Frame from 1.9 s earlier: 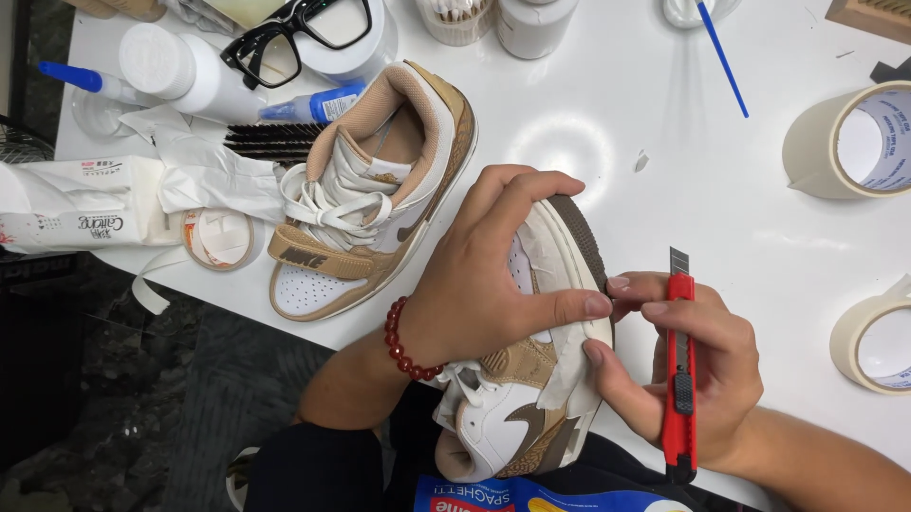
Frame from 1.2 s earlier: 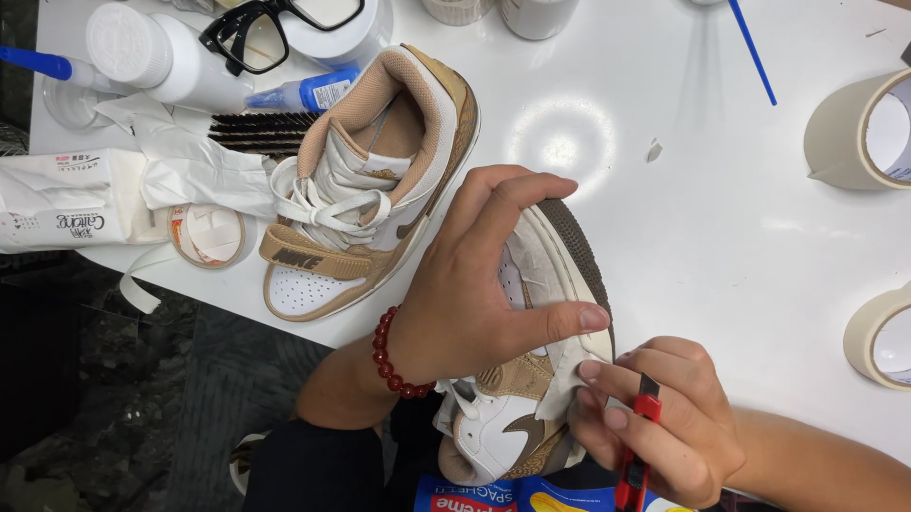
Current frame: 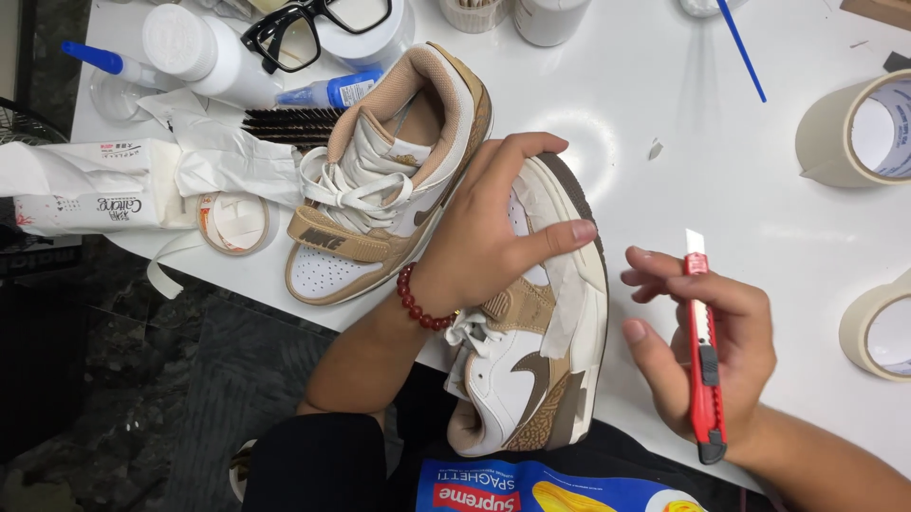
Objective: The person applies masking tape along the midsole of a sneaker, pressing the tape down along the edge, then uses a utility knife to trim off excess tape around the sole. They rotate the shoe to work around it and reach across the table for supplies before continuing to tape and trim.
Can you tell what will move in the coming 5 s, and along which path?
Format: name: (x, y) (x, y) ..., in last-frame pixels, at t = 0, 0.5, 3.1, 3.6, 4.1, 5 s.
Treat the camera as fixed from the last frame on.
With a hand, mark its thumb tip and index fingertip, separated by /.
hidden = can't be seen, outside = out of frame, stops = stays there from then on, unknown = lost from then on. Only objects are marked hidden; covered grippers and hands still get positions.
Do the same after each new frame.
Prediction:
white and tan sneaker with taped midsole: (538, 306) (558, 310) (549, 285) (533, 281) (565, 321) (552, 321)
red utility knife: (703, 348) (645, 374) (683, 296) stops
narrow masking tape roll: (885, 330) (885, 330) (885, 330) (753, 333) (715, 404) (646, 453)
left hand: (592, 237)/(559, 145) (608, 275)/(563, 143) unknown
right hand: (626, 330)/(674, 290) (596, 370)/(636, 314) outside (786, 382)/(772, 369) (676, 458)/(705, 427) (604, 491)/(630, 450)

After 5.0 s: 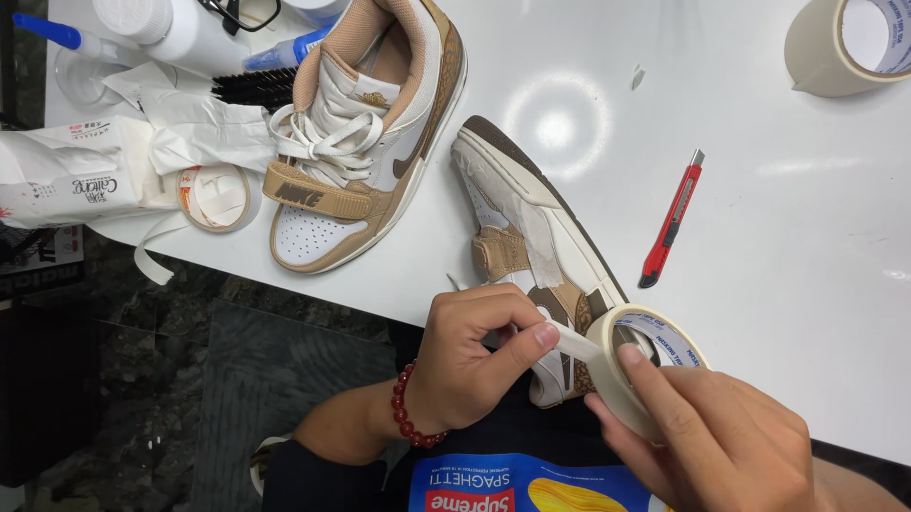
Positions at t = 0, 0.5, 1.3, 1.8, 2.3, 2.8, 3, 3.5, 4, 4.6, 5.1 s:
narrow masking tape roll: (651, 373) (644, 420) (655, 388) (642, 386) (641, 399) (636, 395) (638, 395) (639, 397) (647, 398) (644, 399) (633, 394)
left hand: (555, 339)/(553, 344) (567, 377)/(576, 367) (566, 293)/(553, 294) (569, 271)/(549, 278) (565, 262)/(547, 269) stops
right hand: (605, 401)/(627, 352) (622, 468)/(619, 356) (636, 445)/(618, 329) (620, 424)/(596, 311) (620, 425)/(592, 310) (616, 417)/(589, 305) (618, 415)/(590, 304) (618, 411)/(590, 304) (626, 403)/(596, 298) (613, 411)/(590, 303) (601, 407)/(585, 297)

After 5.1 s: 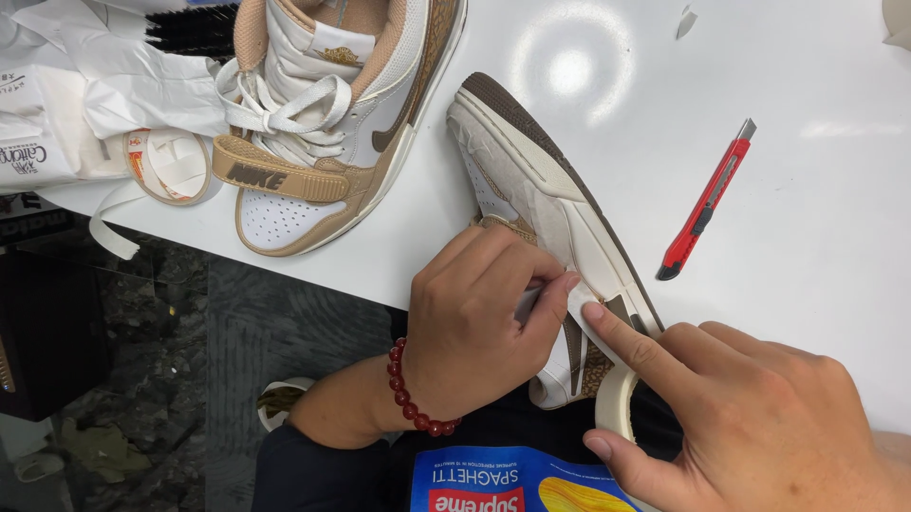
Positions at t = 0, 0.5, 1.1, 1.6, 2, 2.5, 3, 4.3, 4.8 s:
left hand: (568, 277)/(548, 281) (569, 273)/(546, 281) (567, 274)/(544, 281) (562, 271)/(542, 280) (552, 283)/(560, 268) (553, 313)/(574, 287) (546, 320)/(575, 297) (543, 326)/(574, 302) (540, 328)/(573, 305)
right hand: (601, 431)/(593, 300) (592, 428)/(601, 305) (587, 437)/(596, 300) (598, 437)/(597, 306) (598, 434)/(595, 299) (603, 439)/(599, 301) (599, 432)/(598, 308) (604, 439)/(617, 325) (607, 441)/(614, 327)

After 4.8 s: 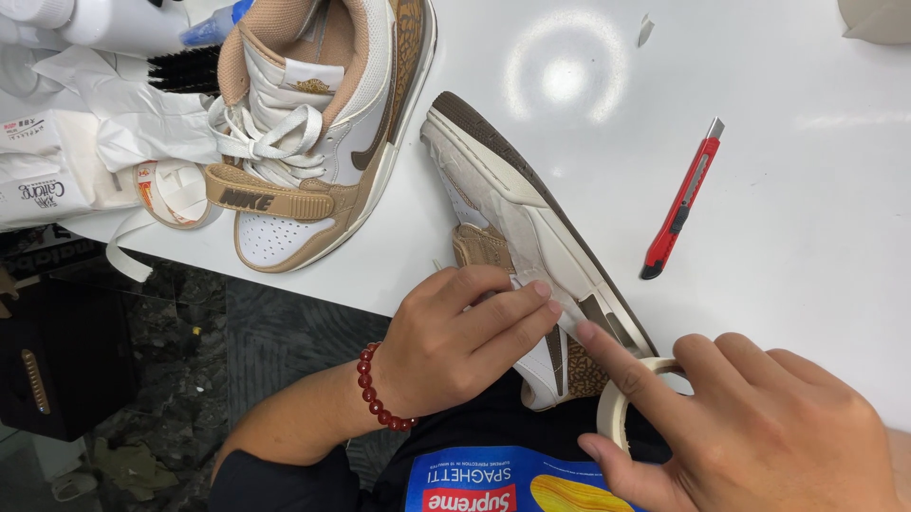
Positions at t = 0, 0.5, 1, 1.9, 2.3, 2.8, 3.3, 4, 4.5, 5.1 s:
narrow masking tape roll: (643, 417) (643, 412) (641, 421) (639, 426) (640, 426) (638, 430) (655, 439) (670, 436) (689, 433) (680, 433)
left hand: (526, 326)/(554, 301) (531, 325)/(558, 295) (530, 325)/(556, 296) (530, 323)/(558, 286) (528, 317)/(558, 288) (531, 316)/(560, 287) (534, 314)/(568, 293) (533, 315)/(561, 287) (543, 334)/(555, 293) (548, 350)/(556, 293)
right hand: (601, 437)/(605, 324) (601, 436)/(593, 319) (596, 439)/(597, 320) (599, 426)/(596, 315) (603, 429)/(593, 316) (604, 429)/(594, 315) (615, 411)/(589, 307) (623, 406)/(593, 307) (635, 384)/(601, 307) (626, 388)/(591, 299)

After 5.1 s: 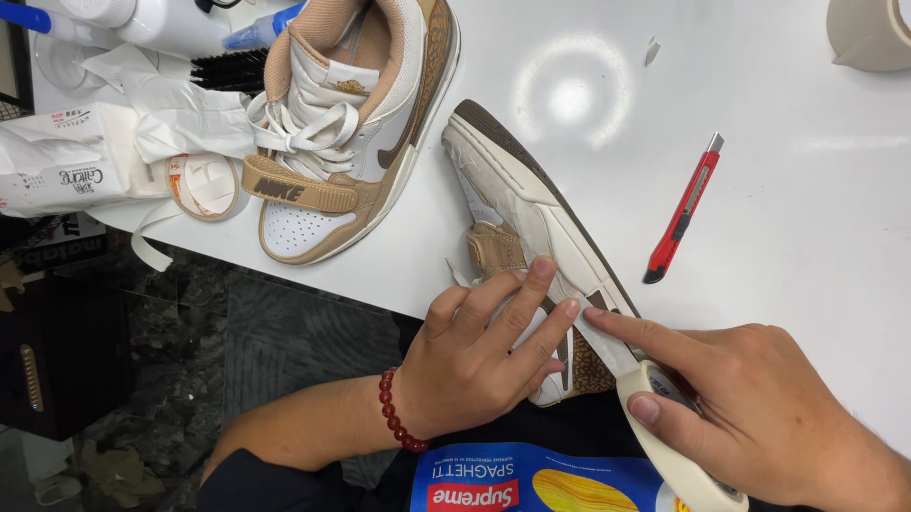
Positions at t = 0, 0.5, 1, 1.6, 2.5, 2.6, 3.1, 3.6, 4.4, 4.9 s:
red utility knife: (683, 209) (683, 209) (683, 209) (683, 209) (683, 209) (683, 209) (683, 209) (685, 232) (641, 260) (636, 262)
narrow masking tape roll: (682, 438) (680, 436) (675, 433) (676, 431) (677, 430) (676, 430) (617, 450) (613, 454) (606, 462) (599, 457)
left hand: (556, 353)/(567, 296) (558, 385)/(567, 317) (551, 387)/(563, 320) (556, 355)/(537, 260) (565, 388)/(554, 306) (588, 396)/(599, 365) (638, 410)/(624, 381) (621, 412)/(632, 387) (612, 417)/(626, 392) (612, 417)/(621, 387)
right hand: (630, 393)/(597, 307) (627, 393)/(599, 309) (625, 393)/(596, 306) (628, 386)/(598, 300) (630, 386)/(598, 300) (622, 386)/(603, 301) (701, 287)/(698, 239) (719, 235)/(709, 219) (611, 284)/(611, 268) (603, 282)/(600, 267)

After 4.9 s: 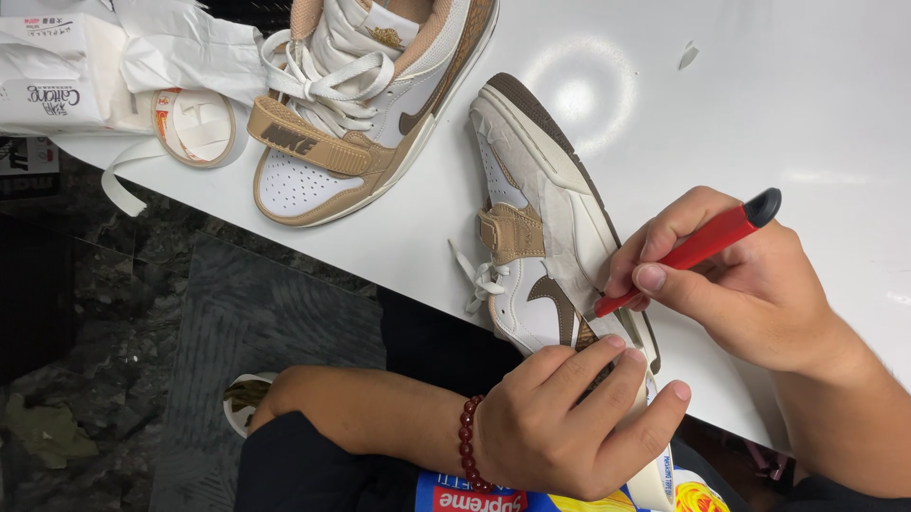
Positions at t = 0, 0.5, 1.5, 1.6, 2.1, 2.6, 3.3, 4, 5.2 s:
red utility knife: (683, 256) (680, 261) (692, 259) (700, 255) (728, 242) (690, 255) (687, 244) stops
left hand: (661, 408)/(677, 379) (663, 409)/(675, 380) (661, 420)/(676, 391) (661, 420)/(675, 393) (660, 423)/(670, 394) (661, 421)/(668, 395) (659, 429)/(663, 400) (652, 441)/(669, 413) (644, 441)/(673, 417)
right hand: (651, 272)/(655, 257) (648, 278)/(653, 268) (658, 280)/(663, 271) (662, 274)/(668, 264) (690, 261)/(698, 248) (653, 274)/(659, 264) (657, 256)/(660, 251) (654, 256)/(656, 250) (648, 253)/(652, 248)

